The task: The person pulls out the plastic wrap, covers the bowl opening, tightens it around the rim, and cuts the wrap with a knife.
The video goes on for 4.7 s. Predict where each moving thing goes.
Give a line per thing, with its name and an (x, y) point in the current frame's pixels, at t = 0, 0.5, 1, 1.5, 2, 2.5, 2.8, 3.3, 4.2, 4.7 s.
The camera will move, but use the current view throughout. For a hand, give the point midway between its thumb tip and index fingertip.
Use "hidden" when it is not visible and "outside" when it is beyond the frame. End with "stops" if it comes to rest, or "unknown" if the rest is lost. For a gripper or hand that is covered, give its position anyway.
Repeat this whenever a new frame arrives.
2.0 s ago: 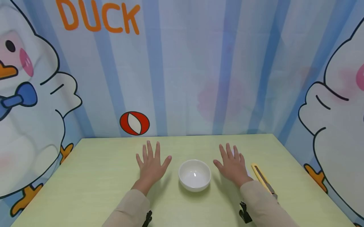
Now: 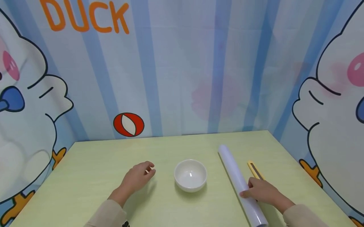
roll of plastic wrap: (240, 183) (228, 173) (218, 165) (207, 160) (196, 156) (192, 158) (191, 158) (190, 159) stops
left hand: (157, 164) (157, 161) (157, 165) (156, 164) (163, 154) (170, 152) (168, 155) (164, 157) (161, 153) (161, 146)
right hand: (240, 186) (229, 176) (220, 168) (210, 162) (205, 159) (201, 156) (199, 156) stops

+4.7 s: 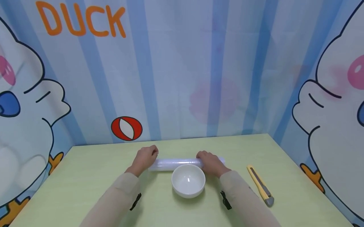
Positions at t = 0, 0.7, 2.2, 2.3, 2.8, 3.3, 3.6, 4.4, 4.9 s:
right hand: (196, 160) (187, 156) (202, 151) (202, 150) (202, 149) (204, 154) (206, 155) (208, 148) (207, 144)

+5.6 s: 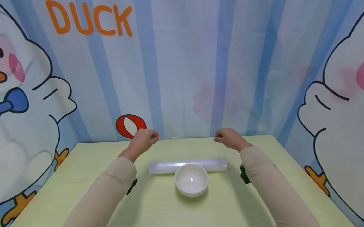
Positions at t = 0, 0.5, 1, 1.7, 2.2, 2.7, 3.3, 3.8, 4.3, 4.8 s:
left hand: (161, 138) (161, 135) (160, 131) (160, 127) (159, 124) (159, 121) (158, 123) (154, 139) (153, 152) (150, 170)
right hand: (212, 139) (213, 136) (213, 134) (214, 130) (214, 128) (214, 125) (216, 128) (217, 140) (220, 150) (221, 166)

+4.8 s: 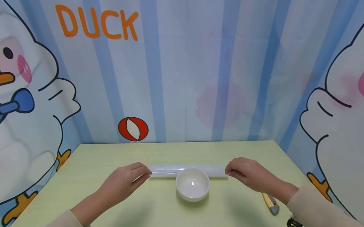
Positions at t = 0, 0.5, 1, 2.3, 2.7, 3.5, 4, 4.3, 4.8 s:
left hand: (153, 172) (154, 196) (158, 204) (163, 190) (166, 187) (173, 178) (179, 174) (182, 175) (185, 176)
right hand: (224, 170) (226, 186) (225, 194) (217, 188) (215, 188) (208, 182) (207, 182) (206, 181) (200, 180)

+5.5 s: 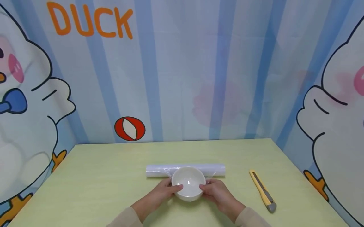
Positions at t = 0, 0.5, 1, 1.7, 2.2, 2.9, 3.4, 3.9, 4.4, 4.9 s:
roll of plastic wrap: (185, 169) (185, 169) (185, 169) (187, 168) (190, 167) (195, 170) (203, 175) (204, 178) stops
white bowl: (188, 184) (188, 184) (188, 184) (188, 183) (186, 180) (184, 178) stops
left hand: (182, 177) (181, 175) (175, 177) (184, 178) (179, 175) (177, 170) (177, 168) (176, 166) (180, 167) (180, 168)
right hand: (197, 180) (197, 179) (216, 170) (207, 165) (212, 171) (213, 181) (213, 193) unknown

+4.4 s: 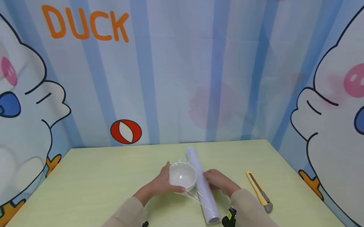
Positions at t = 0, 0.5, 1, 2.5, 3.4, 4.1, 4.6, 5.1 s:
roll of plastic wrap: (201, 182) (201, 182) (203, 183) (209, 183) stops
yellow utility knife: (259, 191) (259, 191) (259, 191) (259, 191) (259, 191) (258, 190) (257, 188) (251, 179)
right hand: (202, 171) (201, 172) (202, 170) (205, 170) (206, 171) (227, 168) (252, 183) (243, 176)

